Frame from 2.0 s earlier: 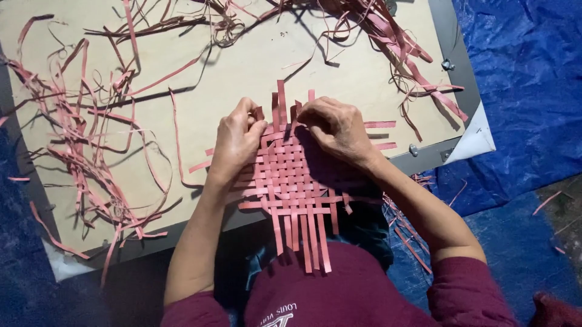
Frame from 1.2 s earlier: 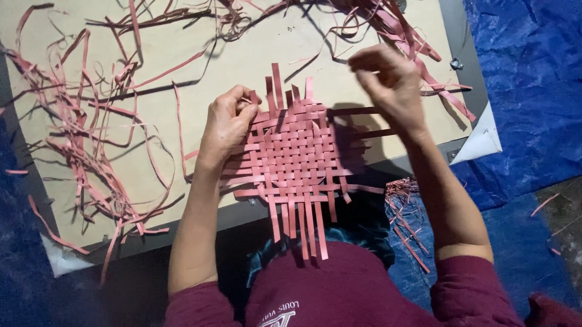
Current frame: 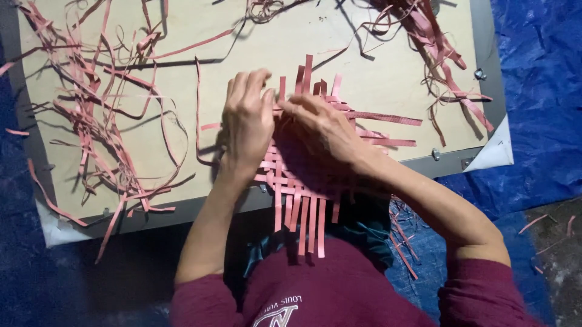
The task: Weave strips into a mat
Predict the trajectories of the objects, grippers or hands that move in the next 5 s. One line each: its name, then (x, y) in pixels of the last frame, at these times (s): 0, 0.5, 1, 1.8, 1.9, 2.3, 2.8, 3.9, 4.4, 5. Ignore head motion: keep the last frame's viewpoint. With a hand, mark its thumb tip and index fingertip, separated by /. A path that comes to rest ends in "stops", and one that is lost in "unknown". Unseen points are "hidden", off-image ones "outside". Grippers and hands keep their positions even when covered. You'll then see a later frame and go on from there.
woven pink strip mat: (309, 150) (308, 154) (309, 153) (309, 152) (310, 153) (310, 153) (309, 153) (321, 160) stops
bundle of loose pink strips: (432, 41) (432, 41) (432, 41) (432, 41) (432, 41) (432, 41) (432, 41) (432, 41) (449, 23) (421, 25)
left hand: (270, 92)/(269, 78) (288, 217)/(277, 230) (275, 216)/(269, 236) (271, 226)/(261, 242) (270, 226)/(260, 242) (269, 227)/(258, 243) (269, 230)/(261, 244) (262, 248)/(269, 235) (270, 233)/(271, 228) (289, 130)/(296, 131)
right hand: (302, 125)/(287, 106) (281, 131)/(291, 79) (279, 128)/(289, 81) (278, 125)/(291, 78) (278, 125)/(289, 80) (283, 121)/(276, 102) (283, 119)/(279, 104) (464, 32)/(462, 33) (437, 21)/outside (413, 52)/(428, 59)

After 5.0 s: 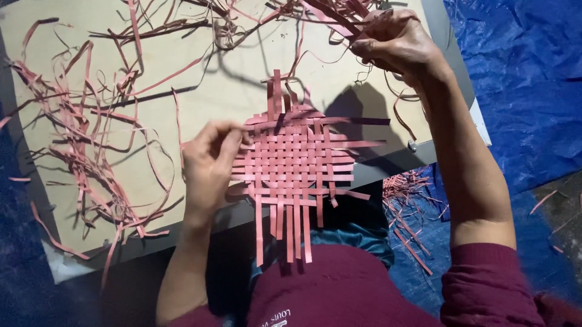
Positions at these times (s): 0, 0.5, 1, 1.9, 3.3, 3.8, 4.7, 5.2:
bundle of loose pink strips: (350, 23) (382, 34) (381, 28) (347, 14) (312, 12) (313, 38) stops
single flat pink strip: hidden hidden hidden hidden hidden hidden (272, 117) (204, 109)
left hand: (239, 133)/(247, 133) (233, 139)/(240, 137) (223, 146)/(230, 145) (216, 150)/(225, 149) (217, 147)/(224, 149) (216, 143)/(225, 146) (240, 132)/(249, 139) (220, 149)/(230, 140)
right hand: (349, 47)/(364, 51) (446, 45)/(439, 34) (407, 48)/(410, 56) outside/(392, 2) outside unknown

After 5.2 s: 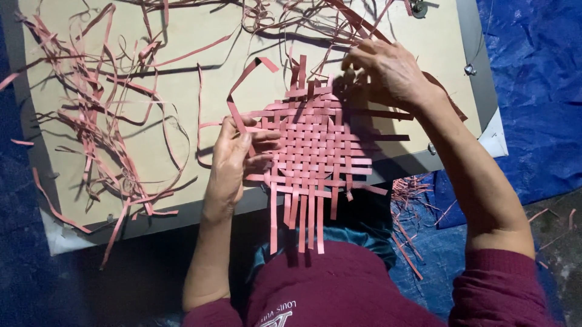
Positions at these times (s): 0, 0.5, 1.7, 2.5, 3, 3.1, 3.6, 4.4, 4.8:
woven pink strip mat: (307, 150) (307, 150) (307, 150) (311, 151) (316, 154) (316, 153) (313, 156) (314, 163) (314, 165)
bundle of loose pink strips: (359, 23) (349, 12) (364, 26) stops
single flat pink strip: (235, 88) (265, 90) (335, 68) (359, 51) (340, 38) (342, 27) (312, 77) (311, 87) (311, 100)
left hand: (246, 130)/(256, 122) (269, 140)/(278, 130) (308, 132)/(302, 117) (278, 117)/(274, 109) (276, 118)/(280, 107) (276, 118)/(279, 105) (276, 122)/(282, 101) (272, 125)/(281, 104) (272, 127)/(281, 107)
right hand: (369, 77)/(352, 65) (341, 28)/(353, 20) (300, 109)/(304, 100) (333, 55)/(337, 44) (311, 53)/(312, 48) (315, 43)/(316, 37) (289, 96)/(289, 88) (287, 103)/(293, 100) (294, 112)/(290, 111)

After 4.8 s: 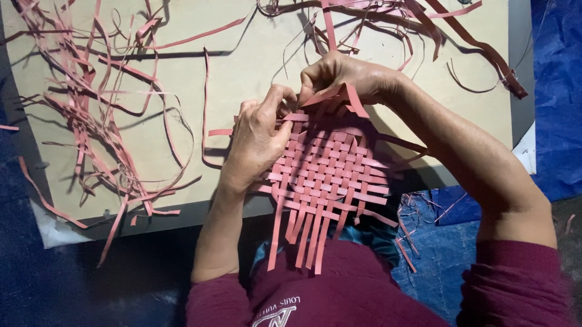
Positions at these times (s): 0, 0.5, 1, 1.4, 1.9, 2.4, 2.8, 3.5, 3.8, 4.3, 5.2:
woven pink strip mat: (326, 167) (323, 163) (328, 155) (323, 155) (323, 155) (323, 154) (322, 154) (328, 156) (328, 151) stops
single flat pink strip: (329, 94) (316, 86) (320, 74) (310, 78) (312, 96) (309, 91) (310, 90) (330, 99) (336, 95) (338, 99) (340, 98)
left hand: (283, 122)/(295, 101) (279, 120)/(295, 99) (318, 94)/(306, 92) (304, 93)/(298, 92) (314, 88)/(298, 91) (310, 89)/(295, 87) (305, 95)/(298, 92) (302, 105)/(304, 91) (304, 109)/(308, 94) (299, 103)/(310, 93) (300, 93)/(312, 80)
right hand: (309, 106)/(304, 105) (320, 74)/(307, 76) (328, 61)/(323, 42) (331, 70)/(337, 75) (327, 59)/(337, 31) (328, 49)/(321, 53) (338, 86)/(342, 98) (357, 89)/(357, 82) (358, 110)/(354, 93) (370, 98)/(353, 89) (371, 108)/(355, 99)

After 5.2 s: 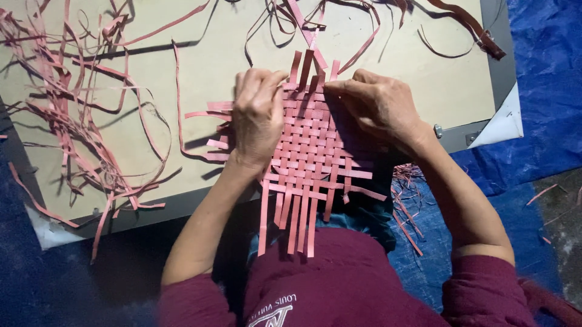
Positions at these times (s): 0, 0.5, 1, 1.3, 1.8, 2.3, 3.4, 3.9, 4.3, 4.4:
single flat pink strip: (316, 89) (325, 75) (331, 81) (334, 84) (326, 89) (322, 97) (323, 84) (319, 79) (332, 94) (334, 93)
left hand: (275, 87)/(285, 74) (301, 85)/(301, 52) (303, 91)/(297, 81) (314, 90)/(302, 50) (310, 101)/(290, 52) (308, 113)/(288, 96) (325, 88)/(320, 70) (324, 83)/(314, 72) (327, 93)/(329, 87) (326, 93)/(327, 90)
right hand: (347, 95)/(331, 88) (334, 59)/(333, 61) (258, 62)/(270, 62) (354, 95)/(352, 97) (346, 99)/(334, 77) (356, 106)/(338, 103) (344, 84)/(333, 61) (330, 85)/(330, 85) (327, 102)/(330, 104) (330, 105)/(330, 107)

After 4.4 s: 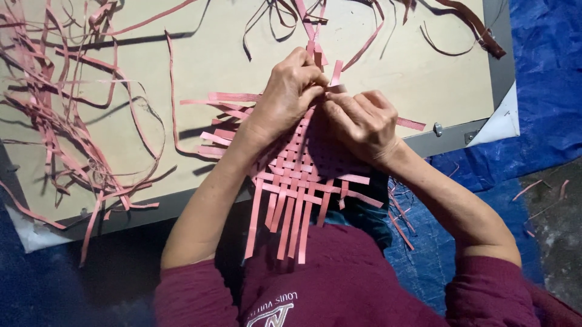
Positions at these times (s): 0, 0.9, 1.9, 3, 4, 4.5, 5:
woven pink strip mat: (303, 147) (298, 144) (303, 142) (299, 146) (300, 158) (295, 169) (294, 175)
single flat pink strip: (333, 89) (340, 86) (331, 87) (327, 95) (343, 106) (331, 116) (322, 124)
left hand: (324, 89)/(325, 85) (311, 91)/(320, 80) (322, 83)/(319, 81) (288, 80)/(304, 68) (330, 104)/(339, 99) (311, 117)/(312, 113) (305, 123)/(304, 122)
right hand: (329, 101)/(329, 103) (355, 97)/(371, 93) (343, 89)/(332, 88) (342, 107)/(333, 99) (357, 116)/(354, 113) (353, 118)/(354, 123) (339, 128)/(340, 123)

